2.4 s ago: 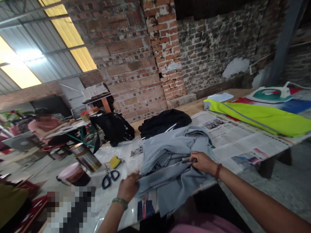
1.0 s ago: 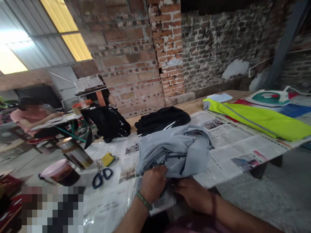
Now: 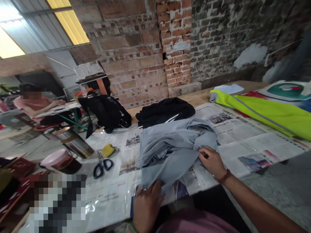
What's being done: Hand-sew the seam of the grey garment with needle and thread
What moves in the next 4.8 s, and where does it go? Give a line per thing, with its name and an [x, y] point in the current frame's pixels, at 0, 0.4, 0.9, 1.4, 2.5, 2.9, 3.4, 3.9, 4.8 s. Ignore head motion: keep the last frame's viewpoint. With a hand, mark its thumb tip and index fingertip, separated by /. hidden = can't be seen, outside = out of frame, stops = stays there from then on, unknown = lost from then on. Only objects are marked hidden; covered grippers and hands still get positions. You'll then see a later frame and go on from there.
grey garment: [175, 149] [175, 145] [173, 147] [174, 145] [171, 145] [172, 144] [172, 144] [172, 143] [171, 150]
sewing needle with thread: hidden hidden hidden [188, 158] [191, 164] [190, 162] [190, 162] [189, 164] [207, 108]
left hand: [154, 191]/[158, 180] [148, 180]/[150, 174] [176, 171]/[177, 168] [180, 161]/[186, 160] [185, 159]/[188, 160] [185, 159]/[188, 160] [186, 159]/[188, 159] [183, 158]/[186, 158] [177, 154]/[205, 164]
right hand: [200, 154]/[198, 156] [195, 155]/[193, 155] [194, 159]/[191, 160] [193, 158]/[191, 159] [193, 166]/[193, 170] [192, 166]/[193, 172] [192, 166]/[193, 172] [192, 167]/[194, 173] [206, 112]/[206, 113]

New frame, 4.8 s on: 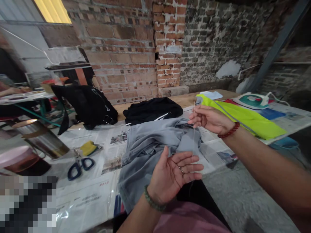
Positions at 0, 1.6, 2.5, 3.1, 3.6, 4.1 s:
sewing needle with thread: [194, 107] hidden [209, 79] [222, 74] [234, 132] [242, 169]
left hand: [167, 148]/[191, 156] [170, 156]/[191, 165] [184, 198]/[181, 195] [191, 201]/[188, 189] [186, 181]/[183, 178] [191, 187]/[190, 184]

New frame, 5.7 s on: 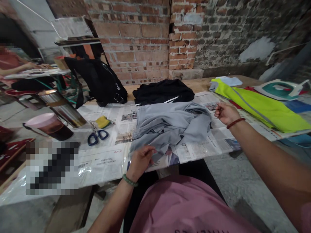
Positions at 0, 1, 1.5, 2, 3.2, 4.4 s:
sewing needle with thread: [217, 105] [171, 143] [183, 143] [189, 147] [188, 142] [182, 154]
left hand: [155, 151]/[157, 150] [162, 157]/[162, 156] [162, 157]/[164, 155] [169, 170]/[169, 172] [165, 169]/[164, 171] [180, 161]/[183, 161]
right hand: [216, 103]/[218, 104] [173, 145]/[169, 144] [185, 145]/[183, 146] [193, 150]/[192, 152] [193, 147]/[191, 148] [185, 155]/[183, 159]

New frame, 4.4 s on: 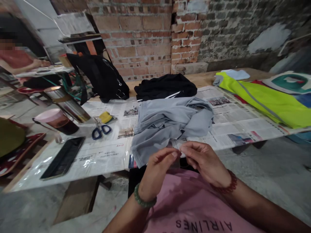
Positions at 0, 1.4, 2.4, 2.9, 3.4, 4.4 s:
sewing needle with thread: [180, 148] [187, 151] [186, 156] [185, 157] [183, 157] [216, 78]
left hand: [177, 154]/[181, 154] [173, 154]/[173, 158] [183, 164]/[182, 151] [183, 160]/[187, 163] [184, 162]/[186, 155] [167, 145]/[165, 148]
right hand: [182, 149]/[180, 152] [190, 153]/[189, 155] [188, 156]/[188, 160] [188, 158]/[187, 163] [189, 159]/[188, 165] [218, 76]/[221, 58]

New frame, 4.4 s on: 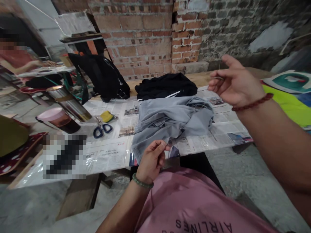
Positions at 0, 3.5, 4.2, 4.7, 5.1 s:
grey garment: [171, 123] [169, 117] [170, 112] stops
sewing needle with thread: [215, 77] [255, 53] [182, 129] [180, 127] [189, 117]
left hand: [166, 143]/[165, 146] [175, 136]/[174, 130] [176, 128]/[179, 126] [178, 130]/[181, 131] [175, 130]/[178, 131]
right hand: [217, 76]/[220, 58] [240, 69]/[244, 70] [184, 130]/[183, 135] [181, 128]/[180, 132] [189, 118]/[185, 118]

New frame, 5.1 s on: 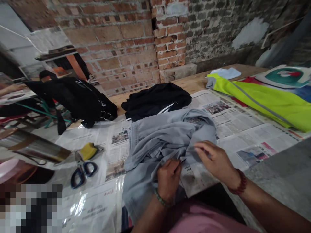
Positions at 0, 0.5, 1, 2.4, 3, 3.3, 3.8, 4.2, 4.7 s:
sewing needle with thread: [194, 148] [181, 157] [185, 145] [186, 76] [182, 149] [183, 150] [181, 155] [180, 155] [180, 158]
right hand: [195, 150]/[189, 149] [182, 156]/[181, 160] [183, 140]/[185, 145] [188, 72]/[186, 73] [187, 150]/[179, 151] [188, 152]/[180, 155] [187, 153]/[178, 157] [180, 153]/[173, 145] [181, 157]/[172, 150]

